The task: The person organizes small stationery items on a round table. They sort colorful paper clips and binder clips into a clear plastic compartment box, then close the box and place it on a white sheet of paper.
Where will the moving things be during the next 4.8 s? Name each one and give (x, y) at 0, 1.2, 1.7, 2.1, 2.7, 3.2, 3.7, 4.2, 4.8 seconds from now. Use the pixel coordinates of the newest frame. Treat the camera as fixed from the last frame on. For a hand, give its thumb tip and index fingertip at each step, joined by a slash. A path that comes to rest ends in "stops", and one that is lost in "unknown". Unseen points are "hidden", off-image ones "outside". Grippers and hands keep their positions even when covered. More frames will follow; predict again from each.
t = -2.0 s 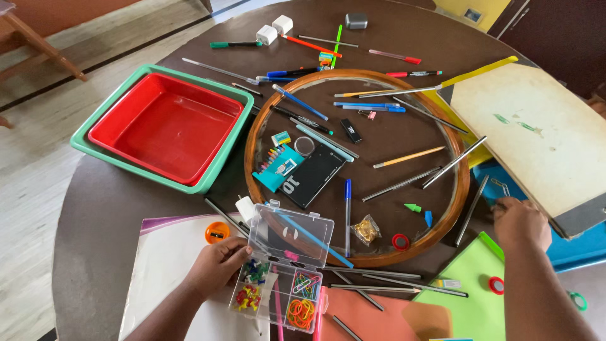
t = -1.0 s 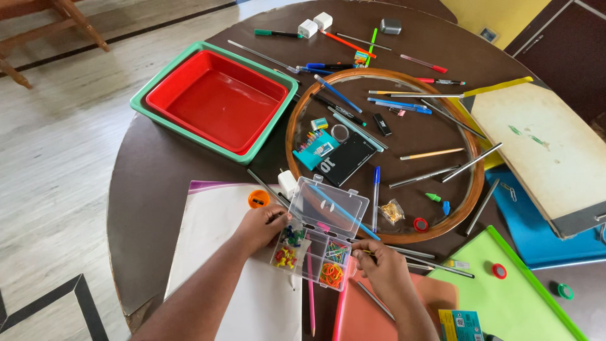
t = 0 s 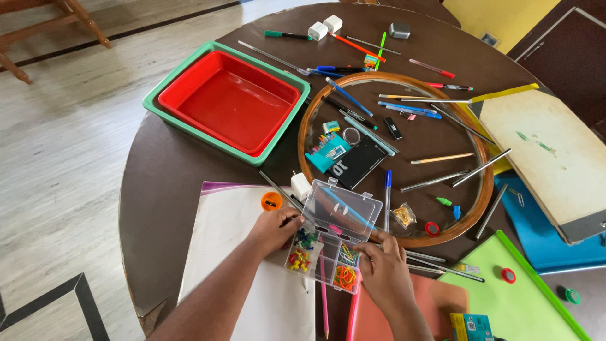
clear plastic compartment box: (331, 242) (331, 238) (325, 238) (319, 238) (322, 239) (328, 241) (332, 241) (334, 243) (328, 242)
yellow paper clip: (513, 191) (513, 191) (513, 191) (517, 197) (523, 206) (485, 237) (363, 254) hidden hidden
right hand: (361, 256)/(355, 249) (429, 251)/(424, 243) (532, 218)/(528, 212) (516, 199)/(514, 186) (528, 211)/(526, 210) (490, 245)/(484, 237) (366, 259)/(367, 253) (462, 262)/(463, 257) (514, 223)/(515, 221)

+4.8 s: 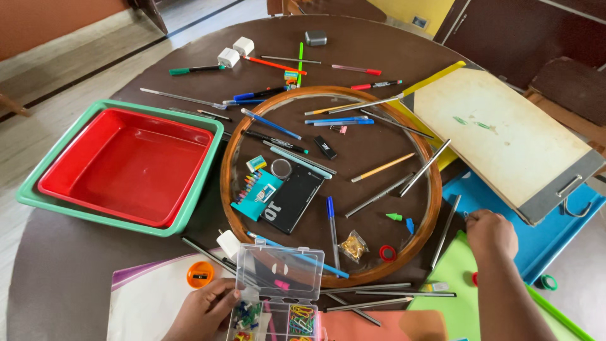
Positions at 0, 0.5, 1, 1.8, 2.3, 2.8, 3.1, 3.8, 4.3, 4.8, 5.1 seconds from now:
white paper clip: (467, 216) (467, 221) (466, 226) (469, 233) (465, 234) (467, 235) (464, 237) (460, 240) (463, 238) (466, 231) (364, 304)
right hand: (470, 221)/(471, 218) (461, 230)/(472, 219) (466, 229)/(470, 221) (482, 231)/(476, 221) (473, 238)/(474, 233) (478, 242)/(477, 229) (473, 241)/(474, 234) (473, 242)/(470, 234) (470, 242)/(473, 235) (467, 237)/(475, 226) (382, 295)/(386, 284)

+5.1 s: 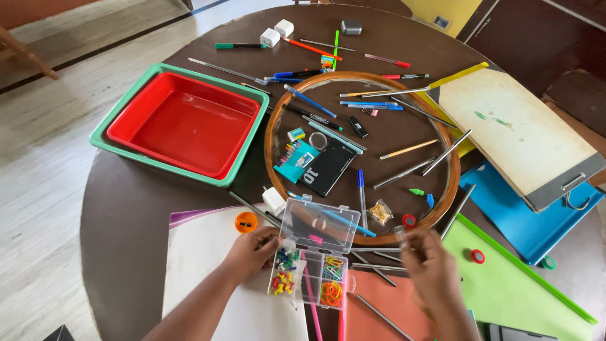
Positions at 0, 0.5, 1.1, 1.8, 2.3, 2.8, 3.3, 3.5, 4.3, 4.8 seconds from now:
clear plastic compartment box: (313, 254) (313, 252) (312, 262) (369, 290) (393, 290) (410, 241) (413, 220) (414, 224) (427, 229) (422, 228)
shiny steel straw: (447, 152) (447, 152) (447, 152) (447, 152) (447, 152) (447, 152) (447, 152) (447, 152) (447, 152) (432, 153)
left hand: (279, 241)/(282, 239) (280, 241)/(278, 239) (281, 244)/(279, 242) (337, 289)/(334, 293) (364, 307)/(360, 303) (384, 252)/(382, 251) (388, 232)/(385, 230) (388, 237)/(385, 239) (405, 246)/(403, 246) (402, 248)/(400, 249)
right hand: (403, 247)/(407, 239) (382, 283)/(386, 275) outside/(427, 329) outside outside outside/(551, 328) (521, 286)/(517, 275) (508, 270)/(502, 260) (469, 140)/(472, 123) (448, 136)/(436, 118)

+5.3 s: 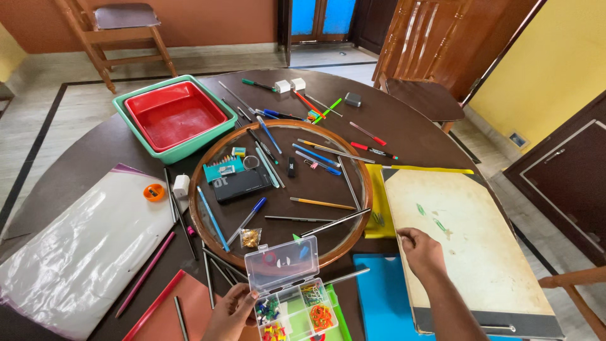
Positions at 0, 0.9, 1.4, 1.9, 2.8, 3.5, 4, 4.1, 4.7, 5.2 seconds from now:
clear plastic compartment box: (291, 292) (291, 295) (291, 294) (290, 293) (289, 294) (285, 296) (209, 307) (190, 314) (173, 330) outside
bunch of green and blue paper clips: (433, 220) (424, 218) (434, 230) (432, 238) (422, 257) (421, 299) (371, 329) (351, 336) outside outside
left hand: (255, 291)/(260, 295) (256, 297)/(261, 300) (255, 298)/(259, 298) (255, 295)/(260, 297) (255, 293)/(260, 296) (249, 289)/(251, 291) (167, 299)/(175, 300) (151, 306)/(159, 307) (136, 319)/(144, 319) (134, 322)/(139, 315)
right hand: (405, 239)/(401, 233) (414, 227)/(415, 219) (447, 223)/(445, 218) (447, 235)/(443, 230) (423, 262)/(420, 252) (418, 292)/(417, 285) (369, 318)/(368, 314) (347, 322)/(343, 317) outside outside

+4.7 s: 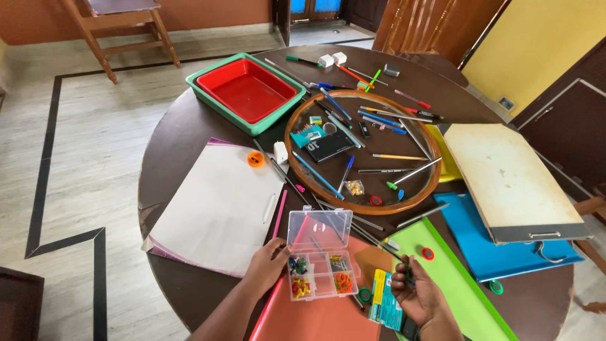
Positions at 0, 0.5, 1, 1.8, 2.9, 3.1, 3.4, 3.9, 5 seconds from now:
clear plastic compartment box: (320, 254) (320, 262) (318, 269) (322, 271) stops
bunch of green and blue paper clips: (409, 276) (401, 285) (370, 291) (377, 302) hidden hidden hidden hidden hidden
right hand: (413, 258)/(403, 261) (401, 265)/(394, 263) (366, 283)/(361, 281) (373, 287)/(369, 280) (353, 298)/(345, 290) (351, 298)/(345, 292) (351, 299)/(347, 295) (351, 307)/(350, 303) (344, 286)/(350, 287)

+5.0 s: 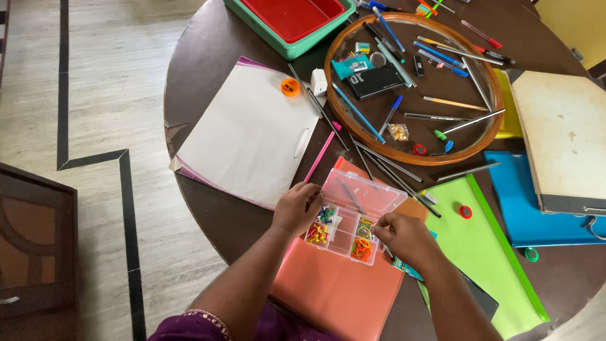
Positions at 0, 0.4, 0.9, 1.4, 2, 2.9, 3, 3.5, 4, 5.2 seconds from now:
bunch of green and blue paper clips: hidden hidden (406, 249) (397, 243) (389, 237) hidden hidden hidden (391, 244) (398, 254)
right hand: (375, 229)/(380, 231) (380, 222)/(382, 227) (400, 236)/(396, 234) (370, 233)/(370, 228) (376, 237)/(378, 234) (368, 253)/(368, 248) (365, 253)/(365, 249) (369, 255)/(366, 247) (381, 242)/(380, 240) (403, 240)/(394, 229)

